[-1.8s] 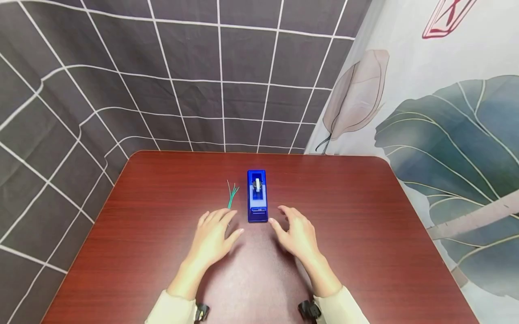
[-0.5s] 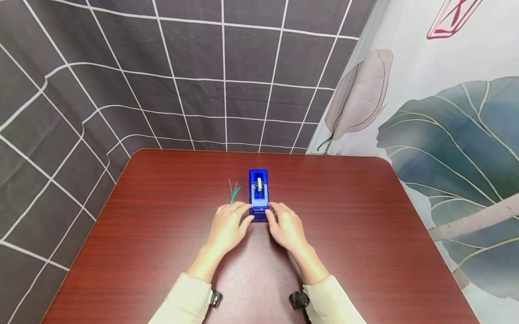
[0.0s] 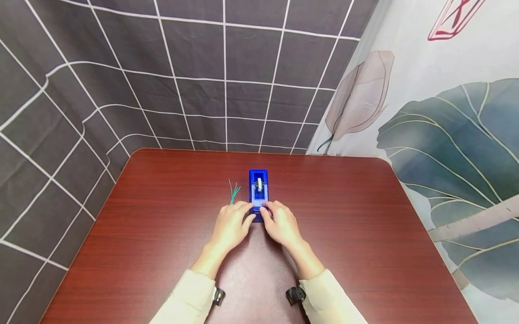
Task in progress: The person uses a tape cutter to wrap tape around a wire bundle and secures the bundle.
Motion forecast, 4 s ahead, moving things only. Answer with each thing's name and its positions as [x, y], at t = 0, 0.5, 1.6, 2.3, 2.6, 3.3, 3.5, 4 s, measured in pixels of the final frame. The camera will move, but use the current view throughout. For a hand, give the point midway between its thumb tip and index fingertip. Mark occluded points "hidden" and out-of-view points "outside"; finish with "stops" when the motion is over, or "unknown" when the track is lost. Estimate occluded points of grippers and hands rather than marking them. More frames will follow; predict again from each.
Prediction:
right hand: [266, 207] [264, 207] [263, 205] [262, 209] [262, 211] [261, 217] stops

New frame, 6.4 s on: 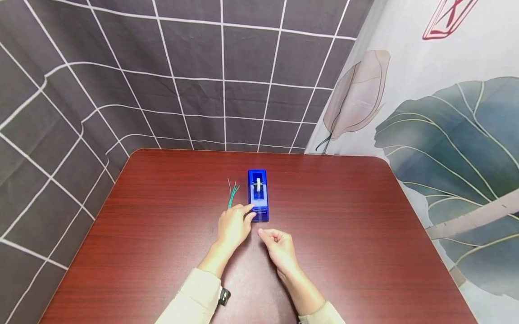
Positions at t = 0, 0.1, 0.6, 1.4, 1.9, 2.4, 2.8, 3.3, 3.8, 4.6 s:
clear tape strip: [259, 217] [259, 218] [260, 219] [259, 222] [260, 223] [259, 225] stops
right hand: [261, 234] [262, 235] [261, 236] [261, 242] [261, 246] [262, 247] [265, 247] [263, 249] [262, 248] [261, 253]

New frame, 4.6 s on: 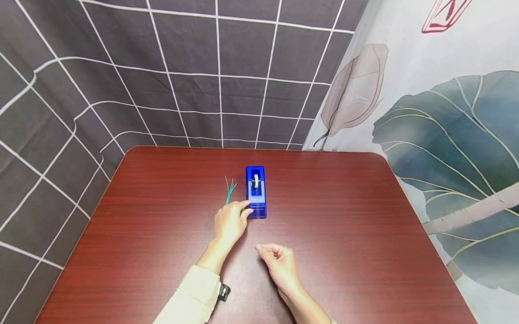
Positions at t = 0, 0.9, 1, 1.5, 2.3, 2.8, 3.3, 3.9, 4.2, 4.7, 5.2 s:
left hand: [254, 206] [254, 206] [255, 206] [255, 206] [255, 206] [254, 206] [245, 204] [226, 217] [223, 220] [219, 216] [223, 216]
right hand: [259, 250] [259, 257] [259, 258] [260, 259] [260, 263] [259, 267] [259, 267] [261, 263] [263, 261] [265, 257] [267, 254]

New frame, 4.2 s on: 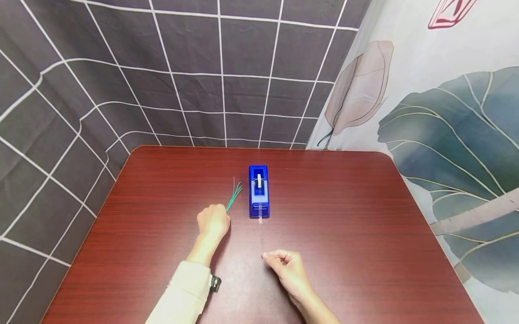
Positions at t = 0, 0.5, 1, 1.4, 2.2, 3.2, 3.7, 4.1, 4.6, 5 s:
green wire bundle: [232, 200] [231, 203] [232, 203] [226, 205] [221, 208] [217, 224] [223, 236] [233, 240] [249, 234] [258, 235]
clear tape strip: [261, 229] [262, 229] [263, 228] [263, 228] [262, 228] [262, 223] [265, 214] [265, 214] [263, 215] [261, 220]
left hand: [226, 219] [222, 216] [227, 216] [220, 214] [211, 217] [204, 234] [213, 242] [222, 244] [238, 238] [245, 238]
right hand: [266, 261] [268, 257] [270, 254] [270, 253] [268, 255] [270, 239] [272, 231] [270, 232] [265, 237] [264, 243]

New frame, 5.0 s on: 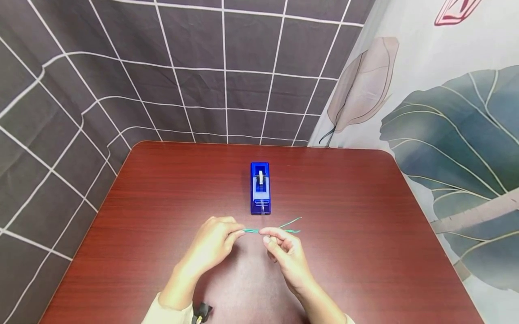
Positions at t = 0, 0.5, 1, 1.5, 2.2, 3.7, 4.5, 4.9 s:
right hand: [265, 239] [265, 242] [263, 243] [263, 243] [263, 244] [268, 245] [274, 248] [266, 241]

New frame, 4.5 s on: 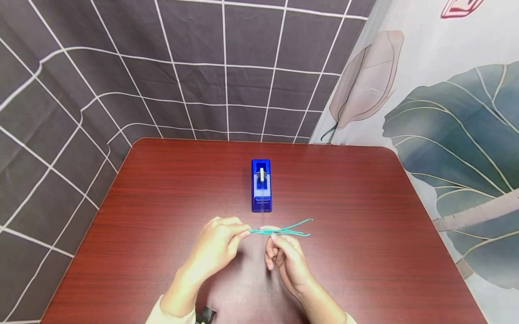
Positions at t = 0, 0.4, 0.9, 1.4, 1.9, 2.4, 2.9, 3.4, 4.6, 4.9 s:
left hand: [254, 234] [253, 232] [254, 231] [254, 230] [256, 230] [261, 227] stops
right hand: [275, 246] [266, 238] [271, 237] [270, 227] [272, 231] [274, 229] stops

